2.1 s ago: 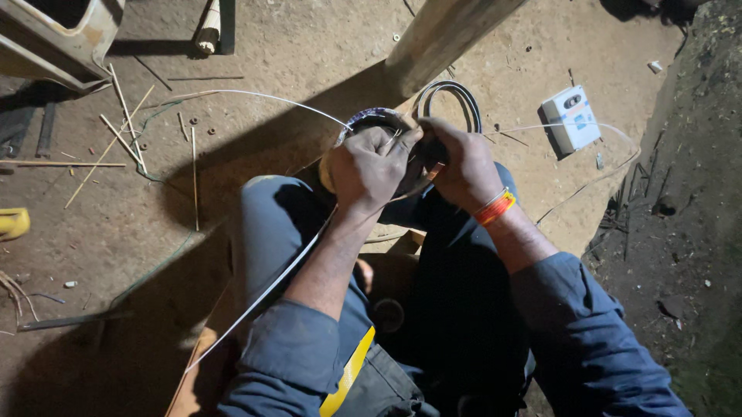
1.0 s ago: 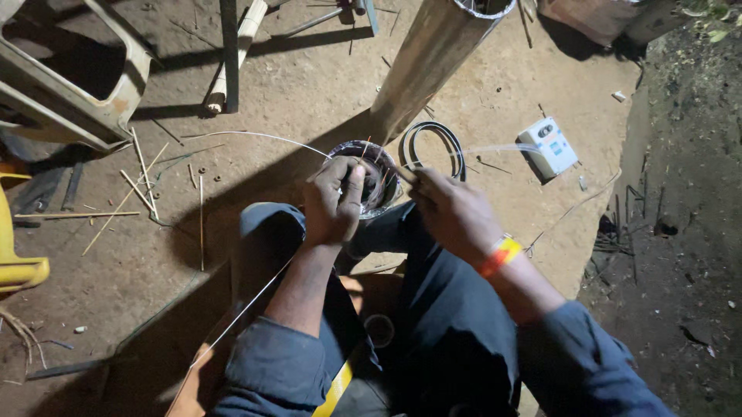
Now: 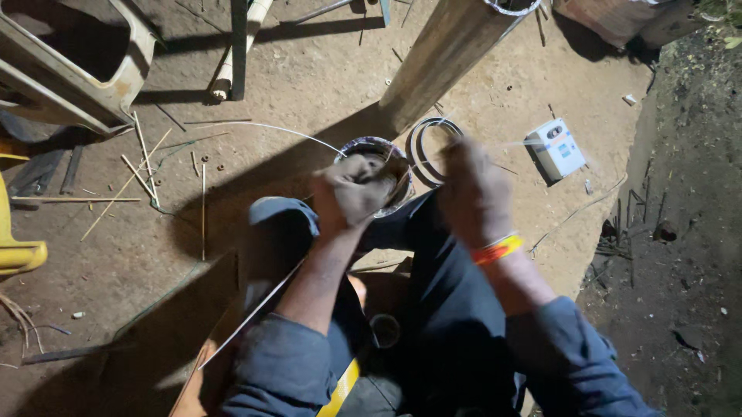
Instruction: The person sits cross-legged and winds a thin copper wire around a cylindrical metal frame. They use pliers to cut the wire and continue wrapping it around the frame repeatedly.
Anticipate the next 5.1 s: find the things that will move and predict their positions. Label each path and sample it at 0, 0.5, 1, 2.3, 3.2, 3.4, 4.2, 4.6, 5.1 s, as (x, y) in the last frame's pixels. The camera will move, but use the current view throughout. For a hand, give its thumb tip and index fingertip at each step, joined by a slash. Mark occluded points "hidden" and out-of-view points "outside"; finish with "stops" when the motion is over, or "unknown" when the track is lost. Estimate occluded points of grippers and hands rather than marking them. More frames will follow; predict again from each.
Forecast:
small metal cutting tool: (450, 145) (463, 395) hidden hidden hidden hidden hidden hidden hidden
white-insulated copper wire ends: (386, 159) (360, 132) (364, 142) (358, 156) (360, 167) (361, 156) stops
left hand: (403, 164)/(374, 178) (358, 169)/(368, 139) (355, 169)/(357, 138) (355, 162)/(355, 155) (363, 192)/(360, 184) (365, 176)/(359, 172) (371, 150)/(367, 143) (374, 151)/(374, 140) (377, 158)/(370, 151)
right hand: (456, 154)/(452, 134) (476, 355)/(460, 319) (450, 381)/(440, 355) (382, 175)/(378, 144) (377, 159)/(375, 132) (369, 144)/(374, 122) (359, 169)/(356, 148) (367, 149)/(349, 159) (348, 152)/(336, 159)

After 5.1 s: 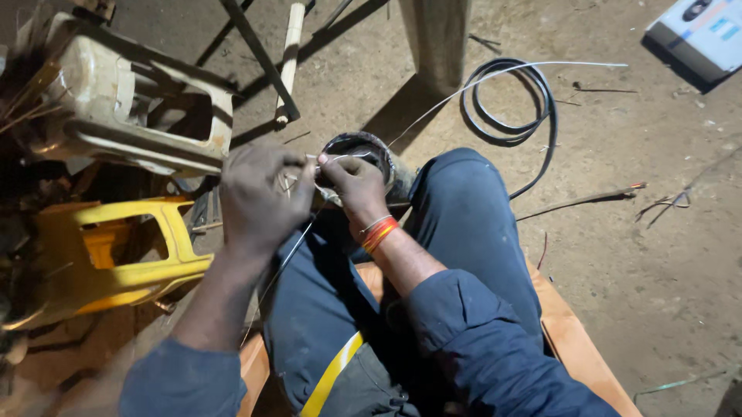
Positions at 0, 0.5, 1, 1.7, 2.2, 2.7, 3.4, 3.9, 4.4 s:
left hand: (307, 166)/(296, 162) (299, 152)/(293, 154) (301, 139)/(297, 142) (300, 138)/(297, 140) (302, 139)/(298, 140) (302, 136)/(296, 140) (290, 167)/(298, 161) (304, 151)/(298, 149) (300, 140)/(298, 143)
right hand: (324, 155)/(320, 164) (321, 168)/(311, 176) (316, 157)/(302, 170) (315, 158)/(303, 167) (317, 158)/(307, 166) (314, 161)/(310, 171) (315, 163)/(311, 172) (315, 157)/(311, 167) (316, 154)/(314, 160)

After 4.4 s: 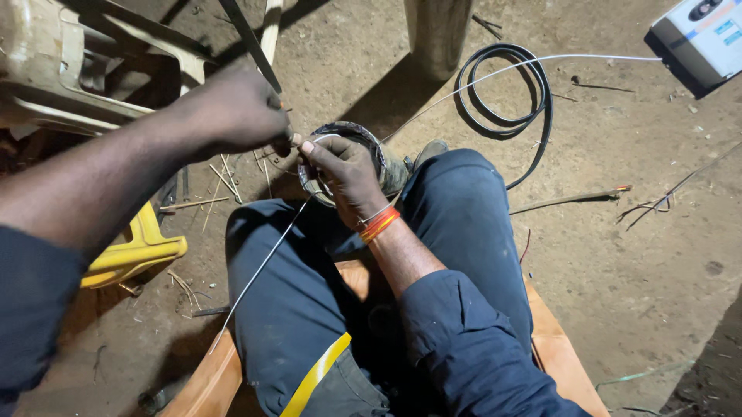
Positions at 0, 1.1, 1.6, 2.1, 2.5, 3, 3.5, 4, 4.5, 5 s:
white-insulated copper wire ends: (297, 141) (314, 147) (311, 149) (299, 148) (305, 148) (306, 150) (296, 143) (291, 144) (296, 142) (307, 144)
left hand: (283, 127)/(281, 130) (280, 161)/(301, 134) (282, 158)/(293, 143) (281, 134)/(280, 139) (265, 151)/(287, 130) (274, 160)/(285, 144) (265, 138)/(271, 128) (244, 174)/(255, 160) (281, 127)/(278, 115) (297, 134)/(277, 115)

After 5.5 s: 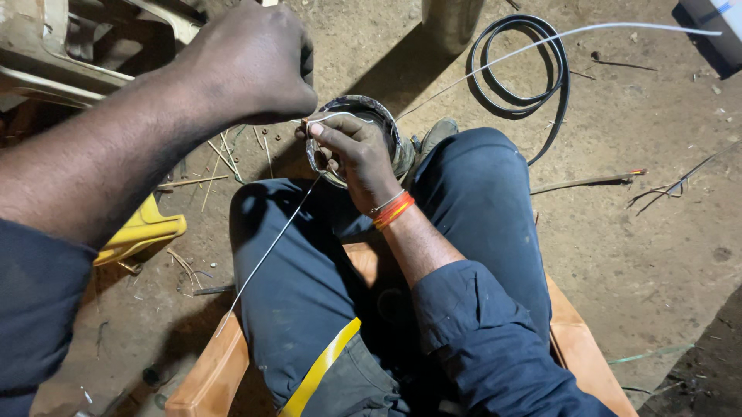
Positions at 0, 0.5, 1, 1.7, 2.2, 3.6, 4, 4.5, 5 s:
white-insulated copper wire ends: (307, 120) (309, 119) (305, 124) (315, 120) (301, 129) (307, 137) (303, 140) (296, 137) (297, 137)
left hand: (292, 88)/(274, 84) (288, 85)/(289, 93) (293, 140)/(295, 133) (294, 131)/(292, 114) (284, 129)/(286, 120) (282, 128)/(294, 114) (285, 133)/(286, 127) (285, 133)/(273, 128) (268, 141)/(284, 109)
right hand: (311, 124)/(303, 123) (311, 124)/(304, 126) (309, 121)/(303, 120) (307, 119)/(303, 121) (300, 127)/(297, 131) (316, 142)/(310, 145) (312, 145)/(306, 147) (303, 143)/(300, 145) (304, 141)/(302, 146)

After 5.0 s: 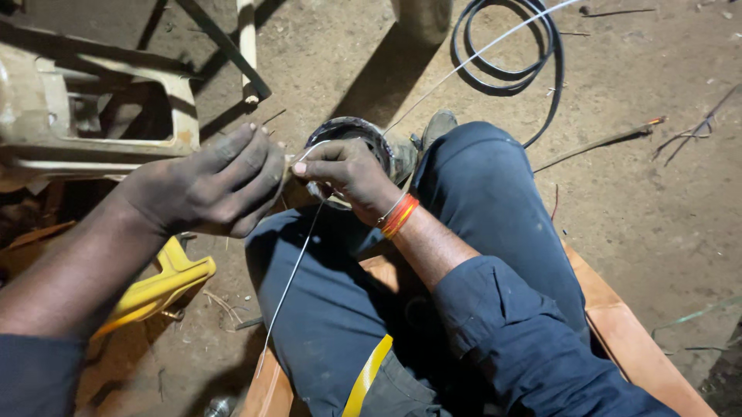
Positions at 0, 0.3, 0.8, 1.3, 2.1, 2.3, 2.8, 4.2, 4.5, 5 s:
left hand: (263, 178)/(271, 145) (277, 171)/(269, 161) (235, 142)/(239, 120) (261, 170)/(259, 146) (253, 177)/(261, 152) (260, 167)/(260, 146) (250, 160)/(247, 153) (236, 172)/(243, 144) (261, 170)/(254, 177) (225, 170)/(234, 144)

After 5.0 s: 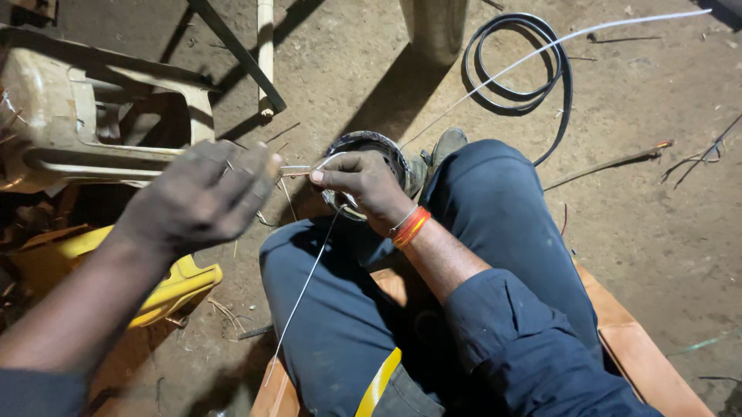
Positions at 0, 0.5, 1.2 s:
left hand: (257, 177)/(266, 153) (284, 180)/(273, 190) (258, 173)/(253, 162)

